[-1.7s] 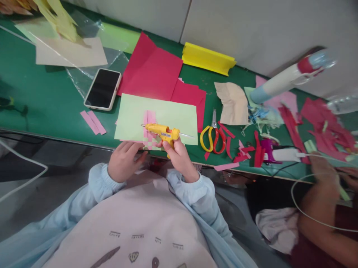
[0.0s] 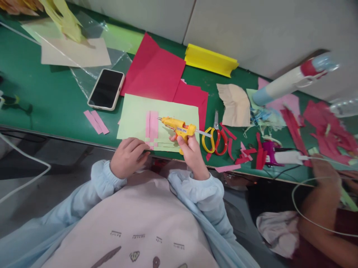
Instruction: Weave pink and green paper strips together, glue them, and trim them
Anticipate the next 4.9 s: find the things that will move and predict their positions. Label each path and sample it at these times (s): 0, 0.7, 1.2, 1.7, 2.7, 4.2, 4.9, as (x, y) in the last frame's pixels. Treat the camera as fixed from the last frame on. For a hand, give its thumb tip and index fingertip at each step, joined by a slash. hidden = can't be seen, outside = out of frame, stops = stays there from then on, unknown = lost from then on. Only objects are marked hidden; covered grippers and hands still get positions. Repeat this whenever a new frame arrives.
yellow hot glue gun: (181, 129) (183, 135) (184, 142) (191, 141) (198, 115) (176, 120) (189, 118)
woven pink and green paper strips: (152, 142) (156, 143) (157, 144) (159, 142) (151, 138) (150, 142) (160, 143)
left hand: (147, 152)/(150, 149) (151, 153)/(152, 148) (150, 149)/(146, 143) (151, 144)/(149, 131) (144, 136)/(138, 140) (147, 162)/(138, 169) (161, 165)/(153, 172)
right hand: (179, 136)/(177, 133) (182, 143)/(179, 143) (182, 150)/(178, 149) (188, 149)/(182, 146) (196, 123)/(192, 123) (175, 126)/(175, 125) (187, 127)/(183, 125)

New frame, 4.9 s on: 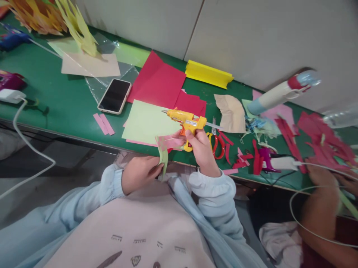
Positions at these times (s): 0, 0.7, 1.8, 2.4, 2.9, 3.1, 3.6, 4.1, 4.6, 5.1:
yellow hot glue gun: (189, 121) (180, 122) stops
woven pink and green paper strips: (162, 144) (155, 135) (157, 133) stops
left hand: (161, 165)/(154, 172) (147, 140)/(141, 142) (159, 153)/(162, 144) (155, 145)/(157, 136) (155, 142)/(154, 143) (158, 138)/(158, 138) (159, 136)/(158, 140) (155, 141)/(155, 145) (154, 160)/(157, 164) (159, 165)/(169, 164)
right hand: (186, 129)/(183, 128) (178, 126)/(178, 127) (181, 128)/(178, 129) stops

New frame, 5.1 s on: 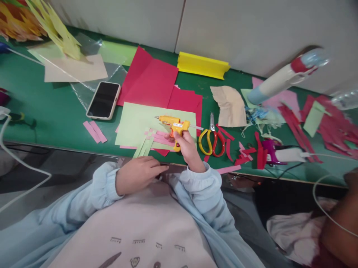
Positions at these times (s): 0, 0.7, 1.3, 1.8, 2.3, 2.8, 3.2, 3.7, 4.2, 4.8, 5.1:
yellow hot glue gun: (176, 124) (169, 120) (170, 121) (169, 121) (186, 122) (191, 130) (183, 134) (176, 131) (200, 132) (173, 140) (173, 139)
left hand: (156, 170)/(166, 168) (145, 131)/(150, 127) (146, 134)/(149, 129) (146, 140)/(151, 139) (147, 139)/(151, 139) (150, 137)/(152, 137) (153, 142)/(152, 141) (154, 135)/(153, 133) (151, 132)/(150, 129) (151, 133)/(153, 131) (151, 133)/(153, 131)
right hand: (174, 130)/(173, 130) (168, 125)/(166, 124) (168, 125)/(166, 126) (168, 126)/(166, 127) (183, 128)/(179, 130) (188, 137)/(186, 133) (180, 141)/(180, 136) (174, 138)/(173, 134) (196, 139)/(193, 139) (174, 147)/(174, 148) (173, 147)/(173, 149)

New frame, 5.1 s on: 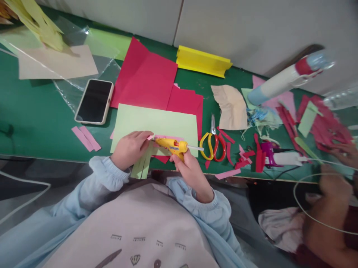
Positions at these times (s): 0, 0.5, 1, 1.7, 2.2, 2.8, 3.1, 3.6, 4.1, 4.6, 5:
yellow hot glue gun: (173, 146) (173, 146) (173, 146) (172, 146) (175, 147) (173, 145) (172, 146) (191, 144) (205, 142) (201, 142) (206, 142)
left hand: (150, 139)/(152, 136) (150, 138)/(152, 136) (150, 138)/(152, 136) (150, 139)/(152, 136) (149, 139)/(152, 136) (149, 139)/(152, 136) (150, 139)/(152, 136) (149, 140)/(151, 136) (149, 141)/(152, 136) (151, 145)/(152, 144) (150, 146)/(153, 144)
right hand: (174, 155)/(173, 156) (174, 155)/(174, 155) (174, 155)/(174, 154) (173, 154)/(175, 156) (175, 155)/(175, 156) (173, 154)/(173, 154) (173, 154)/(173, 154) (189, 153)/(188, 157) (202, 149)/(199, 150) (199, 150)/(196, 153) (204, 150)/(199, 151)

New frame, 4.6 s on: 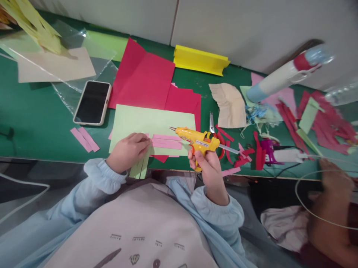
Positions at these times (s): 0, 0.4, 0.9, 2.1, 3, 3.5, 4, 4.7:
yellow hot glue gun: (198, 141) (204, 141) (216, 141) (193, 138) (170, 136) (168, 121) (170, 115) (168, 119)
left hand: (149, 145)/(151, 144) (149, 145)/(151, 144) (149, 146)/(153, 144) (141, 145)/(148, 141) (136, 168)/(137, 165) (137, 173)/(136, 172) (134, 176)/(131, 176) (133, 178)/(132, 179)
right hand: (196, 149)/(194, 152) (201, 149)/(197, 149) (211, 150)/(205, 154) (192, 147)/(188, 148) (170, 143)/(171, 138) (167, 128)/(167, 121) (175, 122)/(175, 107) (141, 145)/(145, 141)

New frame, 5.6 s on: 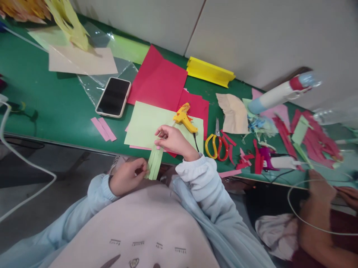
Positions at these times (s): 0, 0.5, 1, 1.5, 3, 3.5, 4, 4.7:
woven pink and green paper strips: (158, 144) (159, 144) (156, 148) (155, 147) (155, 147) (155, 148) (154, 147) (153, 150)
left hand: (146, 171)/(143, 173) (147, 169)/(143, 170) (153, 150)/(150, 150) (152, 147)/(151, 150) (153, 145)/(148, 148) (153, 146)/(148, 150) (153, 148)/(149, 151) (154, 150)/(148, 155)
right hand: (157, 142)/(156, 137) (156, 141)/(156, 139) (152, 148)/(154, 140) (154, 142)/(153, 140) (152, 143)/(156, 142) (151, 142)/(154, 143) (153, 141)/(153, 142) (150, 145)/(154, 150)

